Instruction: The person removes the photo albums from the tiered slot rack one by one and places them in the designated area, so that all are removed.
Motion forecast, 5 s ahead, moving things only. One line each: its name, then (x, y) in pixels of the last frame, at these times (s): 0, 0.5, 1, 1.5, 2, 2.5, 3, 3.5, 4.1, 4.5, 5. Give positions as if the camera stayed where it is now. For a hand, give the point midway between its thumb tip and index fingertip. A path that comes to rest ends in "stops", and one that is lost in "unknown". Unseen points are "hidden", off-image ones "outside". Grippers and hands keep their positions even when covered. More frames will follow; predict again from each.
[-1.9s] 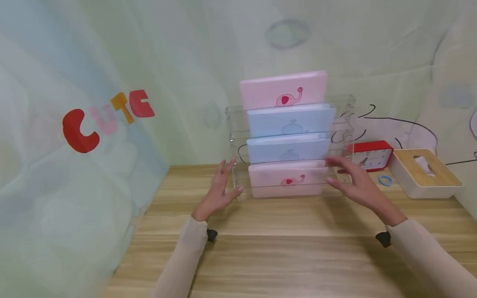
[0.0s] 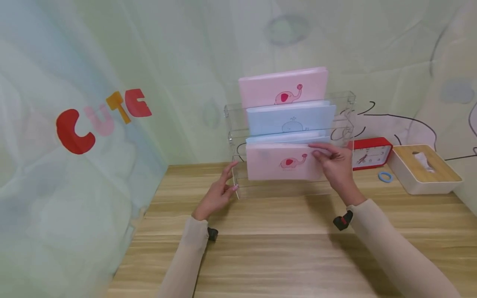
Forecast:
pink elephant photo album: (287, 162) (288, 172) (279, 200) (277, 216) stops
blue whale photo album: (288, 139) (288, 139) (288, 139) (288, 139) (288, 139) (288, 139) (288, 139) (288, 139) (288, 139) (288, 139) (289, 154)
right hand: (301, 148) (303, 150) (291, 170) (285, 187) (281, 189) (279, 191) (281, 193) (297, 187) (317, 152) (316, 141) (311, 138)

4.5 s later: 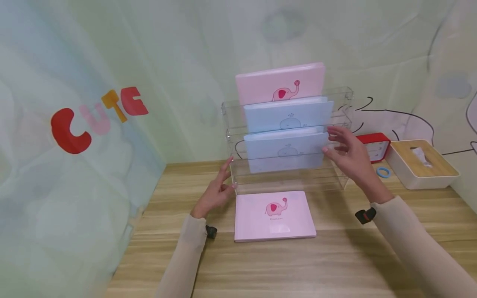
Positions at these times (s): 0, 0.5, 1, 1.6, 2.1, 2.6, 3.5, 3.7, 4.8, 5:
blue whale photo album: (285, 151) (285, 151) (286, 151) (285, 151) (286, 152) (286, 139) (300, 138) (309, 142) (349, 188) (354, 196)
right hand: (314, 137) (309, 134) (297, 135) (296, 134) (298, 134) (300, 119) (318, 115) (329, 120) (371, 157) (372, 161)

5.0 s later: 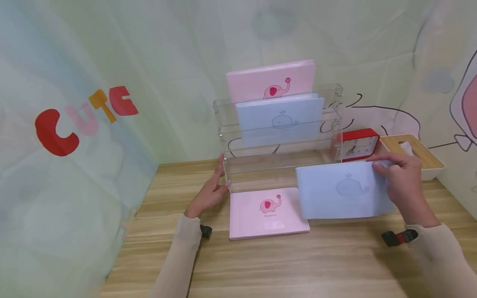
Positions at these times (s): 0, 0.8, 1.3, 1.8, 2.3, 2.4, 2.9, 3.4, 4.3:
blue whale photo album: (345, 190) (348, 199) (345, 203) stops
right hand: (362, 156) (354, 169) (348, 174) (349, 172) (344, 140) (342, 135) (324, 116) (313, 108) (301, 100)

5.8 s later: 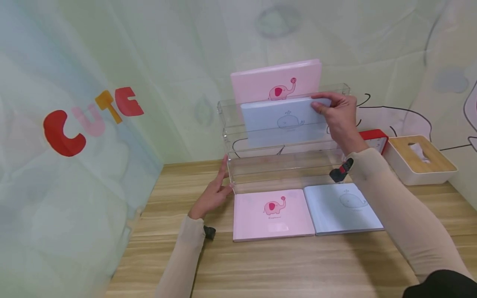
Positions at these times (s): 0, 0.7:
blue whale photo album: (285, 123) (283, 108)
right hand: (301, 99) (303, 84)

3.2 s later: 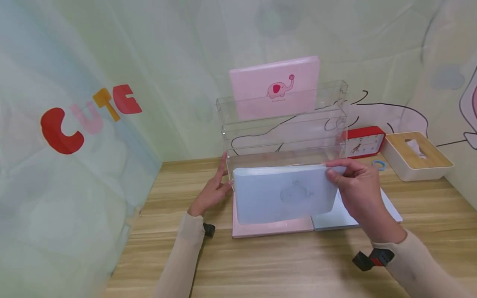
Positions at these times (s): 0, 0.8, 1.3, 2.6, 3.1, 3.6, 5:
blue whale photo album: (287, 194) (284, 239) (282, 260) (280, 264) stops
right hand: (313, 164) (306, 208) (296, 223) (291, 227) (297, 221) (302, 190) (316, 81)

